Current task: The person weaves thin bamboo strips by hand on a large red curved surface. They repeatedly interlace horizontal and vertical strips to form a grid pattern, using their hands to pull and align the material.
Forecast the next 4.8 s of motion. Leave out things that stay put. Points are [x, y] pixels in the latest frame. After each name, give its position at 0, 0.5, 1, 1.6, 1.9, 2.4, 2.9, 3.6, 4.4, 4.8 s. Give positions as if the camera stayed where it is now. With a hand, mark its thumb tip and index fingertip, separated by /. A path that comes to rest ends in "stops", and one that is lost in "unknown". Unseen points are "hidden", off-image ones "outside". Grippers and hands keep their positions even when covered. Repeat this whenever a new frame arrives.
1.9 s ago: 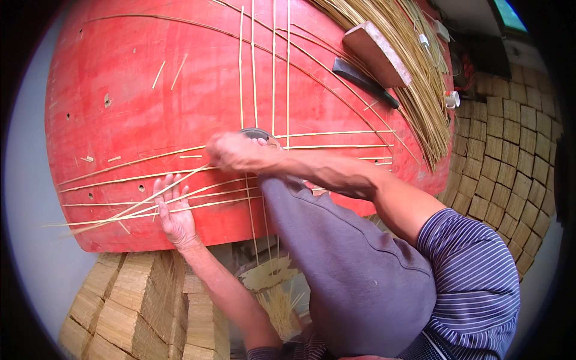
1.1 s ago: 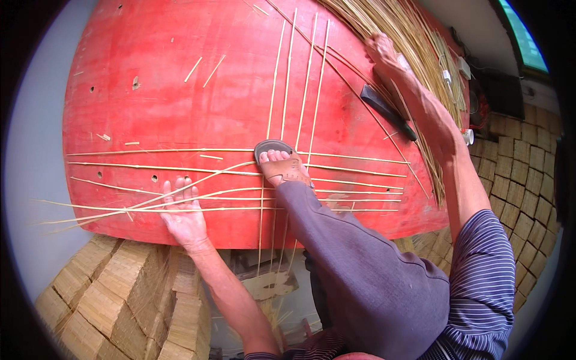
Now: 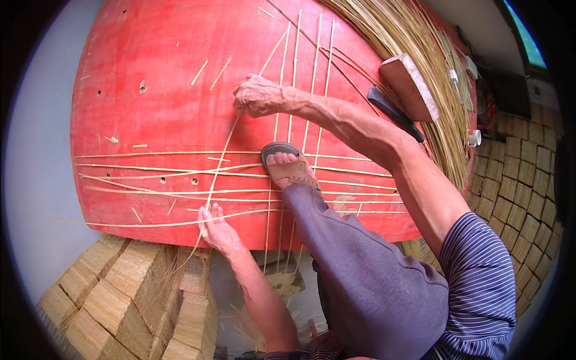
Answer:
thin pale bamboo strip: [225, 148] [232, 155] [243, 160] [244, 164] [245, 164] [236, 185] [247, 189] [257, 152] stops
long bamboo cross strip: [234, 174] [234, 174] [234, 174] [234, 174] [234, 174] [234, 174] [234, 174] [234, 174] [234, 174] [213, 185]
left hand: [203, 213]/[202, 207] [216, 233]/[213, 228] [234, 239]/[233, 234] [237, 237]/[235, 232] [236, 236]/[237, 232] [244, 218]/[235, 212] [261, 218]/[252, 212] [200, 206]/[204, 205] [203, 191]/[201, 185] [195, 182]/[201, 164]
right hand: [242, 117]/[247, 109] [251, 103]/[252, 94] [251, 104]/[251, 90] [252, 105]/[251, 90] [253, 106]/[252, 91] [253, 105]/[250, 103] [263, 110]/[262, 102] [235, 184]/[237, 177] [238, 175]/[238, 171] [237, 158]/[235, 152]

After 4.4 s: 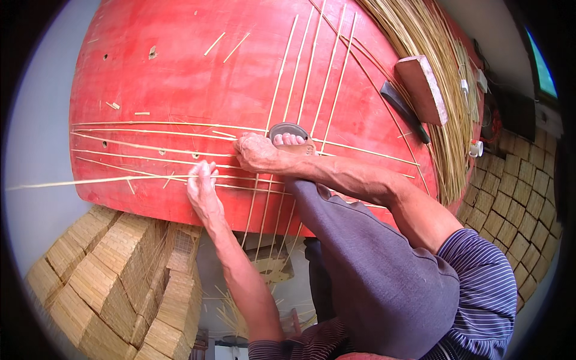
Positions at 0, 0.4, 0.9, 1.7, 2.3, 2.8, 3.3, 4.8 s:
thin pale bamboo strip: hidden hidden hidden hidden [242, 131] [206, 145] [181, 138] [230, 173]
long bamboo cross strip: [236, 127] [236, 127] [243, 131] [243, 129] [237, 133] [232, 136] [225, 138] [213, 129]
long bamboo cross strip: [229, 156] [227, 154] [240, 152] [240, 150] [234, 152] [230, 153] [222, 157] [209, 153]
long bamboo cross strip: [229, 177] [226, 176] [236, 174] [237, 174] [236, 173] [225, 175] [218, 178] [208, 176]
left hand: [203, 166]/[201, 161] [196, 155]/[204, 138] [202, 147]/[199, 127] [145, 169]/[166, 135] [166, 148]/[181, 135] [165, 152]/[175, 139] [163, 170]/[165, 165] [222, 213]/[228, 204]
right hand: [240, 154]/[240, 149] [241, 136]/[241, 129] [275, 111]/[269, 103] [411, 51]/[412, 53] [194, 154]/[192, 148] [345, 121]/[348, 119] [222, 86]/[230, 77] [243, 92]/[241, 78]

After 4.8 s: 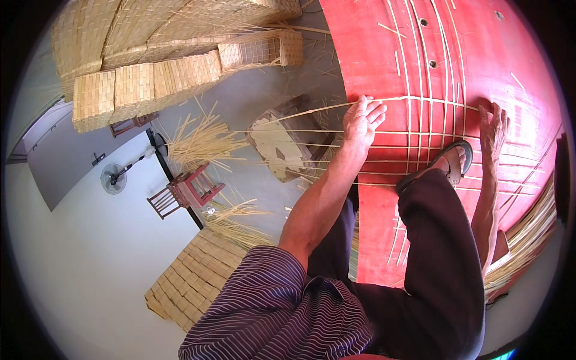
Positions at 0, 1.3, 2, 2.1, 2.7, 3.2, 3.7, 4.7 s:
thin pale bamboo strip: [408, 97] [410, 99] [410, 99] [411, 99] [407, 100] [402, 100] [425, 102] [429, 103]
left hand: [360, 95]/[369, 99] [363, 97]/[374, 101] [362, 98]/[373, 101] [362, 98]/[373, 102] [356, 99]/[368, 102] [370, 101]/[370, 100] [399, 110]/[406, 97] [394, 107]/[395, 99]
right hand: [483, 105]/[492, 102] [488, 110]/[491, 100] [484, 107]/[493, 101] [485, 107]/[494, 101] [481, 108]/[490, 102] [473, 106]/[476, 100] [475, 112]/[476, 112] [465, 113]/[466, 112]

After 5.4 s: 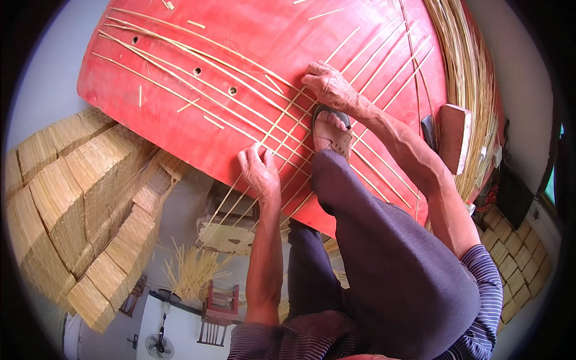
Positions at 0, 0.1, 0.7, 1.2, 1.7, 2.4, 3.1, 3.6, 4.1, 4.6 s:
thin pale bamboo strip: [275, 124] [274, 127] [297, 106] stops
thin pale bamboo strip: hidden hidden hidden hidden hidden hidden hidden hidden [250, 51] [237, 78]
long bamboo cross strip: [273, 90] [273, 90] [273, 90] [273, 90] [246, 78] [284, 92] [273, 95] [279, 94] [276, 95] [266, 88]
long bamboo cross strip: [257, 113] [257, 113] [257, 113] [257, 113] [247, 106] [276, 112] [268, 114] [276, 111] [283, 113] [250, 111]
long bamboo cross strip: [244, 133] [244, 133] [244, 133] [242, 132] [240, 126] [265, 129] [257, 131] [266, 129] [275, 128] [236, 130]
thin brown bamboo strip: [416, 79] [416, 79] [416, 79] [416, 79] [416, 79] [439, 69] [451, 91] hidden hidden hidden
left hand: [269, 151]/[258, 144] [269, 151]/[258, 145] [217, 125]/[217, 123] [223, 97]/[224, 97] [210, 90]/[226, 78] [201, 72]/[208, 51] [160, 76]/[185, 60] [184, 66]/[201, 53] [190, 71]/[195, 58] [185, 149]/[186, 143]
right hand: [311, 87]/[313, 85] [311, 87]/[312, 85] [274, 95]/[277, 89] [274, 95]/[274, 89] [262, 101]/[263, 88] [410, 96]/[416, 88] [421, 26]/[420, 21] [465, 4]/outside [276, 61]/[281, 56] [317, 31]/[321, 26]

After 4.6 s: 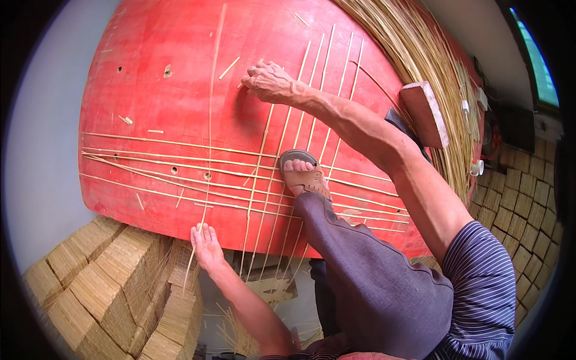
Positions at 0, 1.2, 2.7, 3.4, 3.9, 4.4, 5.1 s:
thin pale bamboo strip: [210, 157] [218, 157] [216, 171] [235, 186] [237, 192] [235, 195] [238, 190]
left hand: [192, 232]/[192, 226] [197, 239]/[200, 229] [209, 228]/[203, 225] [240, 217]/[229, 212] [243, 216]/[232, 211] [240, 210]/[225, 207] [247, 201]/[234, 196]
right hand: [250, 91]/[251, 84] [241, 96]/[243, 90] [234, 117]/[230, 110] [247, 145]/[249, 143] stops

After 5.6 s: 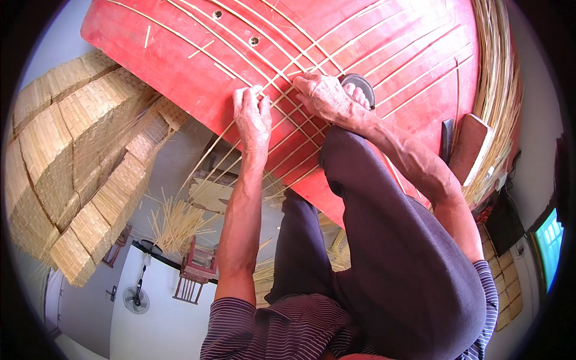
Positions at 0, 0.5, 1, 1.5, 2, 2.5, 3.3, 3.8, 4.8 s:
long bamboo cross strip: [261, 73] [261, 73] [253, 68] [252, 68] [253, 67] [252, 67] [252, 66] [252, 66] [243, 70]
left hand: [267, 98]/[262, 87] [271, 72]/[259, 80] [266, 72]/[258, 78] [266, 75]/[258, 79] [269, 75]/[259, 79] [269, 76]/[259, 79] [269, 74]/[260, 79] [269, 74]/[260, 79] [265, 78]/[254, 81]
right hand: [299, 98]/[301, 90] [299, 96]/[303, 87] [304, 95]/[304, 88] [326, 73]/[329, 71] [330, 71]/[329, 68] [328, 70]/[328, 67] [343, 63]/[342, 60] [333, 63]/[342, 59] [375, 86]/[378, 92]

